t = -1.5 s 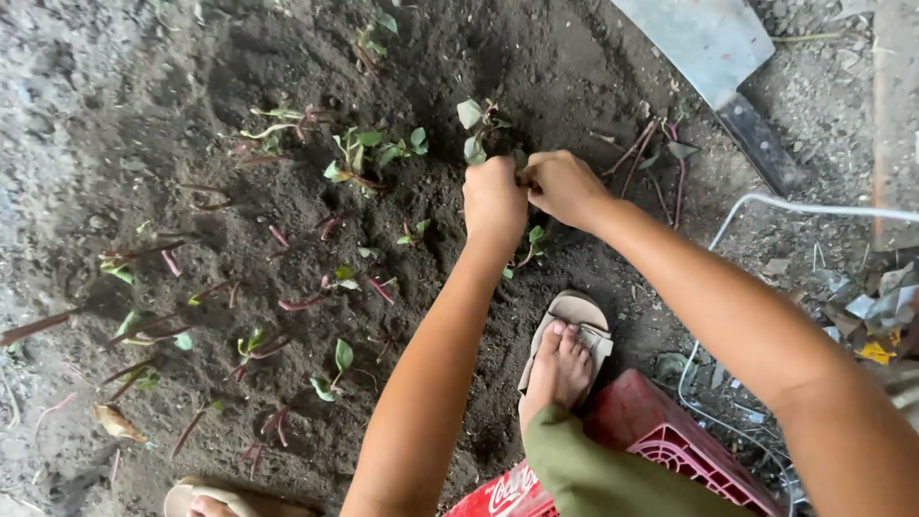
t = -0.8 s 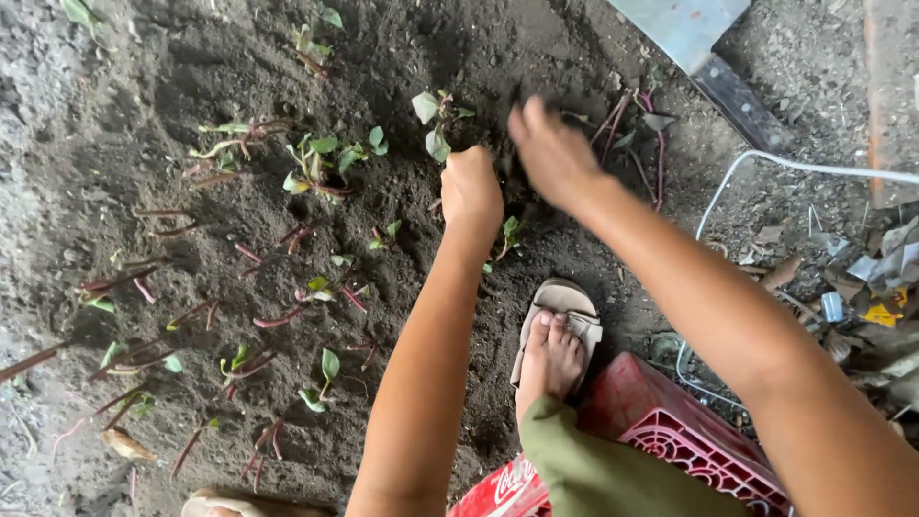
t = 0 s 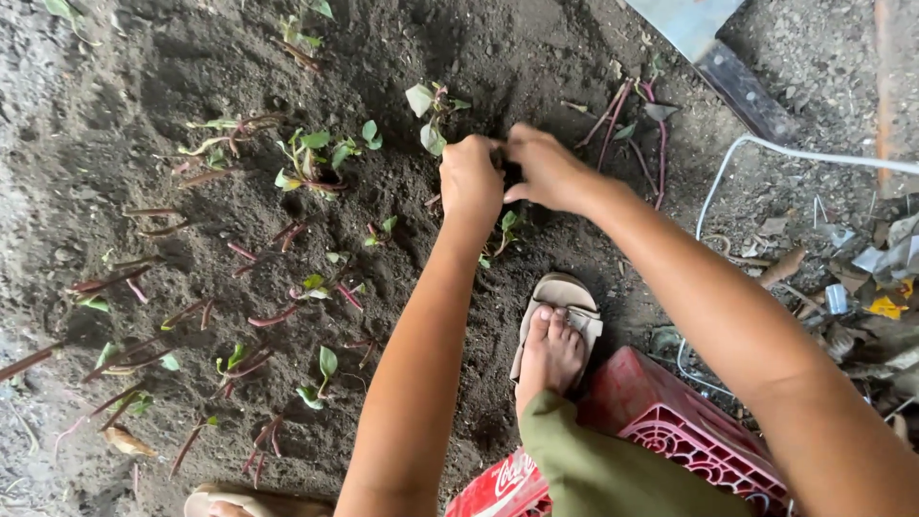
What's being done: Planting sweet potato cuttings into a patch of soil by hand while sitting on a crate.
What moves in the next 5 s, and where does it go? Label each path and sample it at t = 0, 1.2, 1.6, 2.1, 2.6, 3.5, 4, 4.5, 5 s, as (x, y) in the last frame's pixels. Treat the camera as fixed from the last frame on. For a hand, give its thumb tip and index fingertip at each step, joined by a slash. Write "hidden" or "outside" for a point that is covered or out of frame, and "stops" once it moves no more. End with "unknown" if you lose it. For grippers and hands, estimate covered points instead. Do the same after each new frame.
short cutting with small green leaves: (498, 158) (506, 185) (506, 173) stops
left hand: (490, 176)/(487, 175) (474, 186)/(480, 174) (479, 184)/(485, 182) (527, 267)/(525, 252) (515, 278)/(507, 258) (528, 279)/(525, 258) (532, 263)/(531, 226) (556, 252)/(552, 243) (592, 279)/(565, 249)
right hand: (509, 189)/(502, 159) (503, 179)/(506, 179) (515, 179)/(510, 161) (554, 229)/(548, 218) (555, 237)/(534, 220) (554, 240)/(529, 217) (547, 242)/(548, 218) (606, 211)/(595, 189) (660, 147)/(667, 140)

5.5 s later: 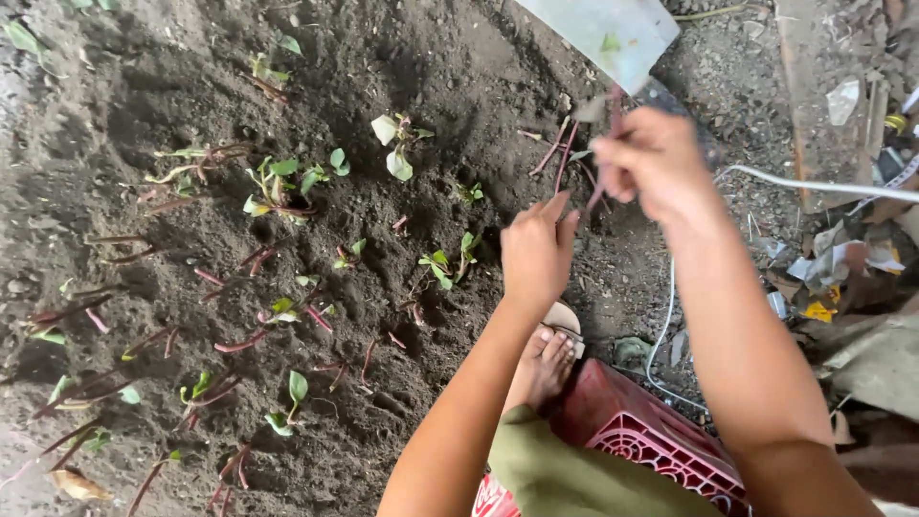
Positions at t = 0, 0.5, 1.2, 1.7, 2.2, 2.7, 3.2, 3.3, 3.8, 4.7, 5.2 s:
purple cutting with a leafy tip: (615, 132) (528, 148) (511, 148) (536, 148) (555, 193) stops
bare reddish-purple cutting: (564, 158) (564, 158) (607, 139) (593, 166) (616, 107) (606, 119) (368, 277) (277, 366) outside outside outside
bare brownish knobby cutting: (553, 148) (553, 148) (553, 148) (553, 148) (525, 129) (490, 106) (358, 147) (304, 192) outside (1, 454) outside
left hand: (573, 214)/(567, 197) (525, 215)/(522, 202) (520, 215)/(521, 204) (540, 211)/(536, 199) (535, 179)/(537, 135) (489, 206)/(491, 191) (367, 408)/(361, 367) (309, 507)/(301, 457) outside outside outside
right hand: (598, 144)/(602, 142) (585, 184)/(591, 173) (605, 143)/(607, 146) (585, 199)/(593, 183) (617, 142)/(622, 137) (569, 168)/(566, 154) (359, 378)/(370, 359) (295, 463)/(304, 442) outside outside outside

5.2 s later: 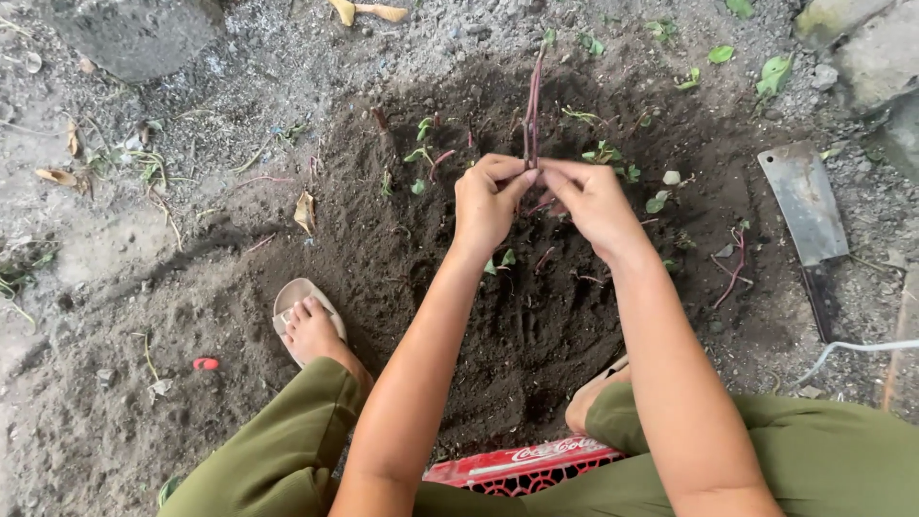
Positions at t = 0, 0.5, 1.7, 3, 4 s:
bare reddish-purple cutting: (533, 126) (513, 134) (511, 170) (500, 183) (530, 140)
bare brownish knobby cutting: (531, 109) (509, 125) (508, 161) (497, 174) (518, 128)
left hand: (534, 174)/(532, 161) (525, 156)/(514, 140) (511, 133)/(506, 118) (490, 119)/(491, 106) (534, 154)/(530, 142)
right hand: (542, 172)/(532, 162) (525, 203)/(516, 204) (517, 222)/(510, 224) (513, 232)/(514, 251) (538, 207)/(532, 195)

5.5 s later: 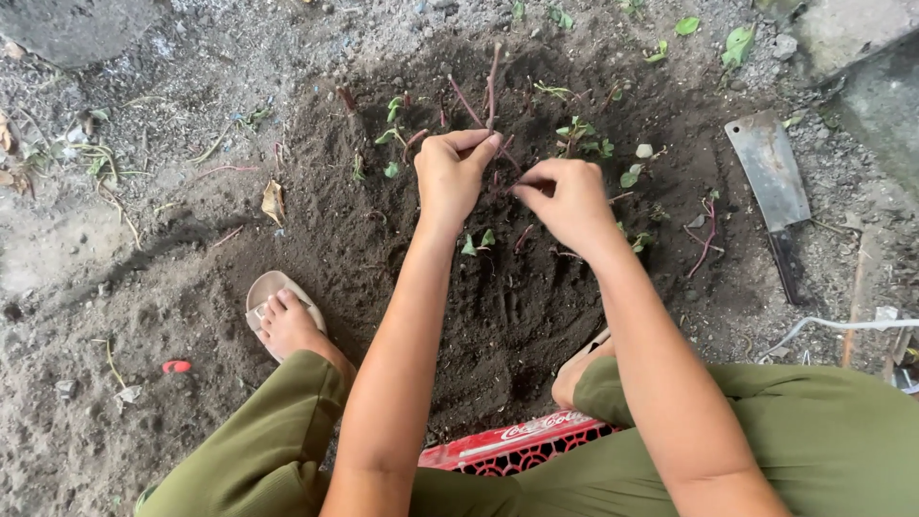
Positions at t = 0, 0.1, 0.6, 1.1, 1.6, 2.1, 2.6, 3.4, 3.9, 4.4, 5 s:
bare reddish-purple cutting: (481, 122) (482, 119) (472, 117) (495, 131) (496, 135) (495, 138) (506, 132) (529, 123) (491, 141) (484, 146) (517, 118)
bare brownish knobby cutting: (491, 112) (495, 114) (519, 104) (531, 101) (486, 107) (487, 109) (498, 101) (532, 110) (482, 116) (475, 128) (545, 92)
left hand: (494, 139)/(487, 131) (498, 138)/(492, 132) (488, 145)/(481, 132) (509, 151)/(497, 139) (506, 147)/(495, 137) (508, 147)/(497, 133) (514, 122)/(504, 102) (534, 142)/(536, 126) (495, 108)/(486, 92) (476, 102)/(467, 82) (512, 141)/(500, 122)
right hand: (518, 188)/(515, 181) (506, 194)/(505, 185) (527, 175)/(521, 172) (526, 180)/(525, 179) (518, 182)/(515, 177) (510, 184)/(506, 178) (511, 190)/(506, 185) (519, 167)/(510, 163) (509, 195)/(499, 190) (507, 198)/(502, 193) (534, 167)/(526, 167)

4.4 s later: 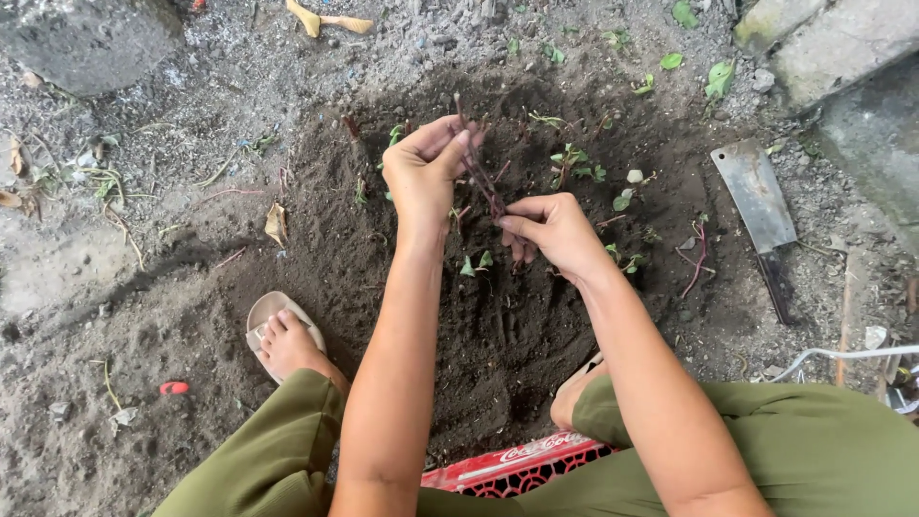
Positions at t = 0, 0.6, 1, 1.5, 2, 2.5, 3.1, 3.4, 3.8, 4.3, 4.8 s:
bare reddish-purple cutting: (480, 172) (510, 146) (479, 136) (471, 176) (521, 132) (520, 136) (558, 188) (560, 184) (506, 145) (516, 75) (719, 63)
bare brownish knobby cutting: (471, 155) (536, 123) (487, 120) (436, 152) (512, 125) (428, 94) (546, 153) (554, 158) (518, 103) (527, 65) (725, 49)
left hand: (471, 132)/(463, 113) (505, 167)/(494, 149) (508, 164)/(499, 157) (443, 134)/(442, 130) (528, 176)/(521, 165) (459, 148)/(458, 139) (529, 204)/(535, 199) (532, 207)/(536, 199) (533, 170)/(531, 162) (537, 139)/(533, 129) (708, 124)/(701, 118)
right hand: (501, 221)/(496, 216) (527, 191)/(519, 191) (520, 210)/(520, 204) (533, 220)/(529, 213) (532, 194)/(535, 191) (557, 196)/(555, 190) (607, 161)/(603, 154) (617, 153)/(614, 145) (547, 171)/(552, 166) (534, 157)/(534, 145) (708, 148)/(708, 141)

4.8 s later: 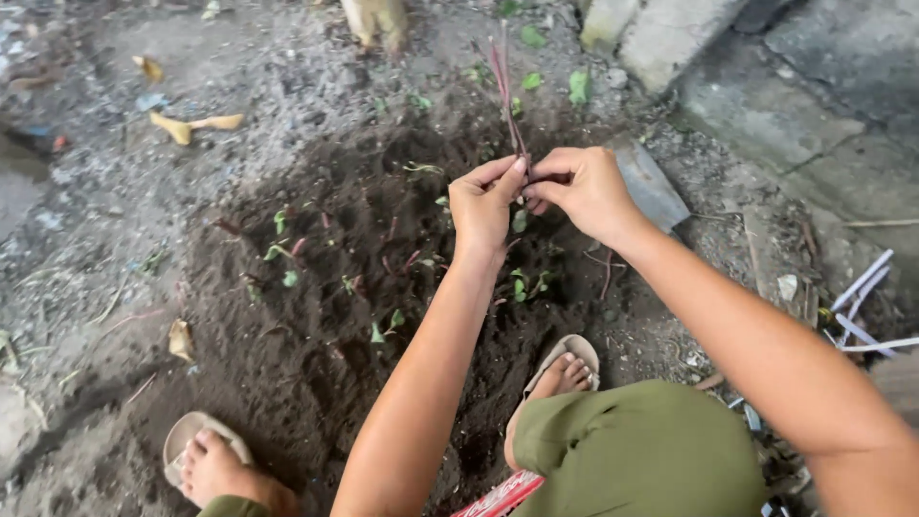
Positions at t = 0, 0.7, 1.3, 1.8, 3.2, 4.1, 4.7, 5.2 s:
purple cutting with a leafy tip: (609, 269) (609, 269) (609, 269) (609, 269) (609, 269) (609, 269) (609, 269) (636, 222)
bare reddish-purple cutting: (507, 108) (576, 185) (578, 264) hidden hidden (570, 270) (577, 277) (583, 283)
bare brownish knobby cutting: (507, 95) (565, 161) (577, 260) hidden hidden (571, 266) (576, 276) (580, 284)
left hand: (521, 161)/(518, 155) (573, 174)/(568, 170) (574, 263)/(572, 263) (564, 268)/(561, 273) (563, 276)/(565, 264) (570, 305)/(549, 275) (565, 301)/(565, 284) (604, 331)/(603, 314)
right hand: (526, 185)/(522, 180) (592, 214)/(588, 209) (575, 276)/(575, 276) (584, 280)/(573, 275) (574, 298)/(572, 287) (589, 280)/(575, 267) (580, 266)/(584, 272) (655, 253)/(660, 250)

